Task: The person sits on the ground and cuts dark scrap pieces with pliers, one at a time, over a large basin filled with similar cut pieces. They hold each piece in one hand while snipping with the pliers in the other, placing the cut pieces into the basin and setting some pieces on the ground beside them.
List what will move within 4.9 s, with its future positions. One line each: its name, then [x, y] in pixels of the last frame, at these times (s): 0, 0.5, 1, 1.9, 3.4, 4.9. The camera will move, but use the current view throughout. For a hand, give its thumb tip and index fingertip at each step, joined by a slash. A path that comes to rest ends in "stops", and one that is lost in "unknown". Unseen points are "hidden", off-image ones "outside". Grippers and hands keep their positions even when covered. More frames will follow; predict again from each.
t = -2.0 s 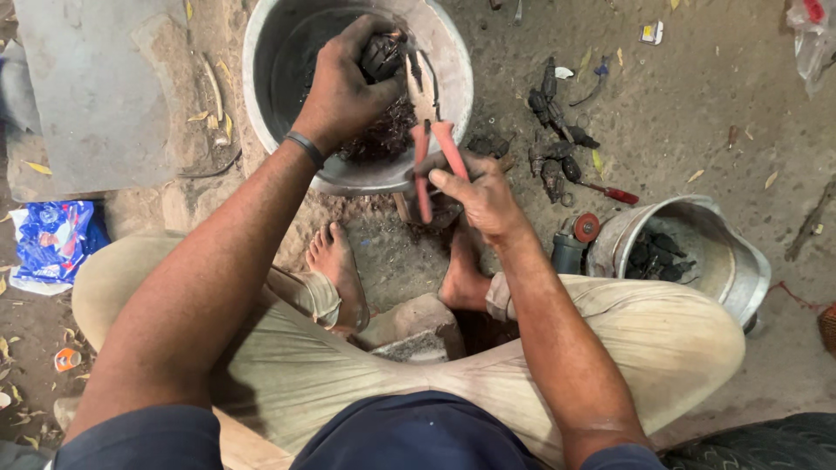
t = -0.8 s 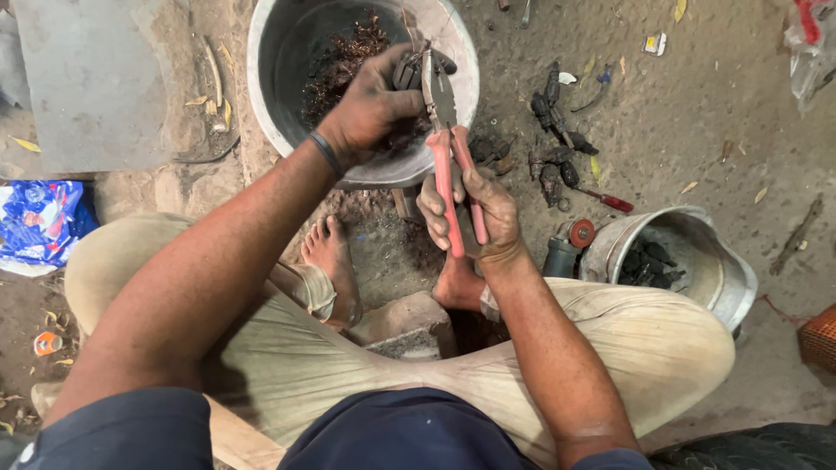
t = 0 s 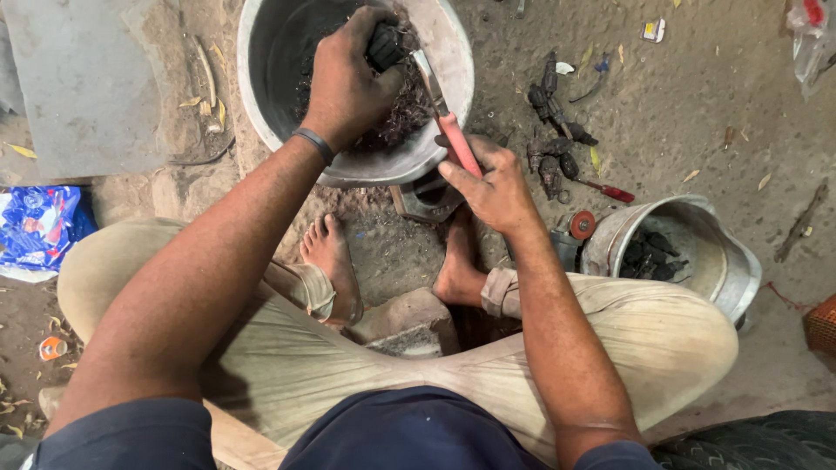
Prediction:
pliers with pink-red handles: [443, 115] [435, 125] [436, 125] [398, 152] [393, 153] [437, 120]
dark scrap motor armature: [385, 46] [395, 66] [383, 67] [354, 54] hidden [387, 52]
left hand: [391, 67]/[389, 21] [389, 86]/[391, 27] [402, 86]/[392, 75] [387, 68]/[368, 44] unknown
right hand: [443, 169]/[446, 141] [429, 169]/[439, 160] [447, 162]/[438, 180] [408, 202]/[397, 184] [397, 198]/[404, 184] [431, 169]/[436, 151]

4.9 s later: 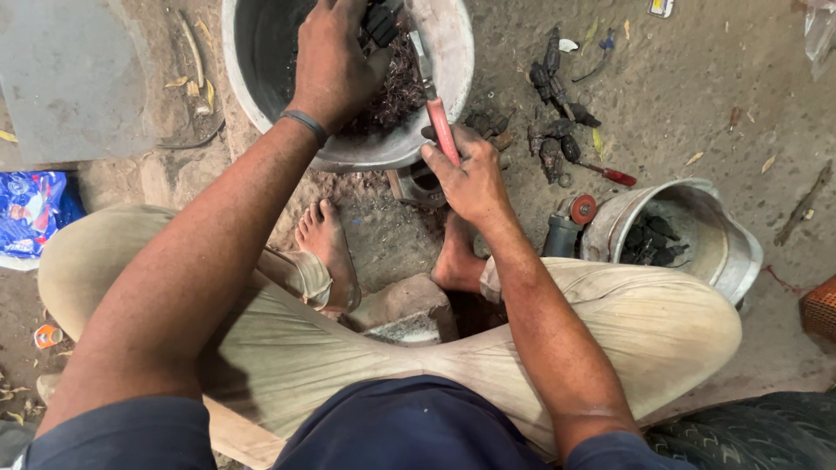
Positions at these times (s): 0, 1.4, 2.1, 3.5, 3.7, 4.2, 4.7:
pliers with pink-red handles: [432, 99] [428, 96] [400, 112] [413, 98] [381, 121] [384, 141] [434, 117]
dark scrap motor armature: [379, 25] [374, 27] [355, 40] [370, 66] [366, 63] [355, 55] [376, 61]
left hand: [387, 50]/outside [368, 16]/[385, 12] [384, 46]/[385, 30] [386, 50]/[386, 63] [369, 41]/[369, 51] [378, 47]/[369, 44] [401, 56]/[389, 52]
right hand: [426, 151]/[431, 132] [419, 150]/[420, 127] [413, 156]/[414, 135] [405, 140]/[396, 138] [381, 161]/[377, 145] [383, 185]/[374, 165] [423, 172]/[428, 157]

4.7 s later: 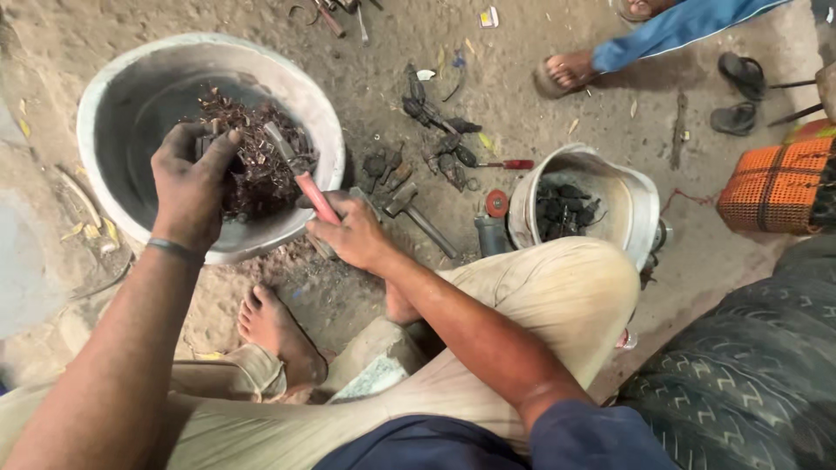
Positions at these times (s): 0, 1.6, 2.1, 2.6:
pliers with pink-red handles: [300, 175] [300, 177] [290, 186] [296, 227]
dark scrap motor armature: [212, 148] [223, 129] [196, 123] [194, 137]
left hand: [232, 136]/[223, 136] [247, 127]/[232, 109] [212, 109]/[198, 111] [178, 87]/[190, 102]
right hand: [310, 226]/[312, 211] [302, 218]/[318, 213] [301, 231]/[303, 222] [317, 262]/[314, 249]

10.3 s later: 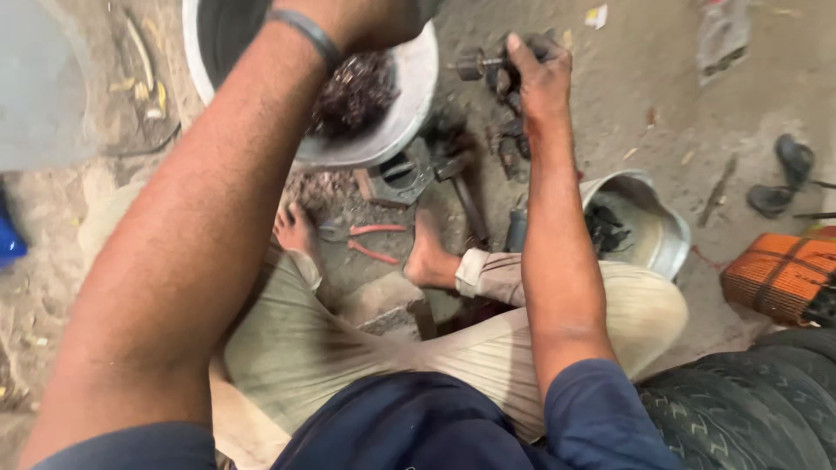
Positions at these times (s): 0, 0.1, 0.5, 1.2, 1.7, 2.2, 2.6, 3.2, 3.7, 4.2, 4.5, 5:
pliers with pink-red handles: [358, 236] [358, 236] [358, 236] [354, 238] [400, 241] [520, 101] [481, 62] [486, 92] [479, 90] [473, 98] [462, 114] [466, 119]
dark scrap motor armature: [522, 59] [541, 41] [379, 6] outside outside outside outside [372, 2] outside outside [458, 43] [456, 85]
right hand: [501, 33]/[495, 49] [533, 8]/[521, 25] [425, 114]/[451, 105] [348, 244]/[355, 217] [386, 227]/[403, 221] [510, 113]/[502, 109] [468, 110]/[461, 123] [473, 132]/[467, 141] [464, 127]/[464, 136] [461, 135]/[466, 145] [453, 147]/[463, 160] [452, 141]/[465, 154]

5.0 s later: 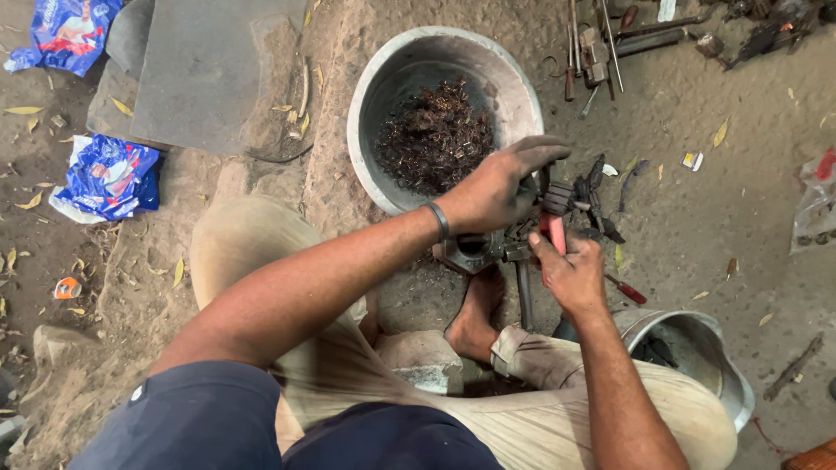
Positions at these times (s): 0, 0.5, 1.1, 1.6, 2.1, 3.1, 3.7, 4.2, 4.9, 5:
pliers with pink-red handles: [553, 225] [555, 212] [568, 220] [548, 224] [552, 237] [537, 226] [543, 203] [543, 213] stops
dark scrap motor armature: [556, 197] [527, 148] [522, 157] [511, 155] [527, 160] [531, 171] [522, 164] [507, 142] [484, 137] [497, 142]
left hand: [529, 196]/[568, 154] [539, 181]/[546, 139] [530, 185]/[543, 144] [517, 182]/[529, 139] [531, 187]/[551, 158] [545, 168]/[548, 174] [515, 191]/[530, 148] [517, 168]/[515, 131] [483, 104]/[490, 120] [492, 121]/[500, 125]
right hand: [534, 240]/[542, 254] [538, 244]/[550, 241] [556, 246]/[575, 210] [536, 257]/[556, 238] [560, 279]/[546, 290] [528, 259]/[508, 251] [524, 232]/[519, 235] [532, 254]/[533, 235] [529, 248]/[543, 227] [534, 245]/[549, 220]

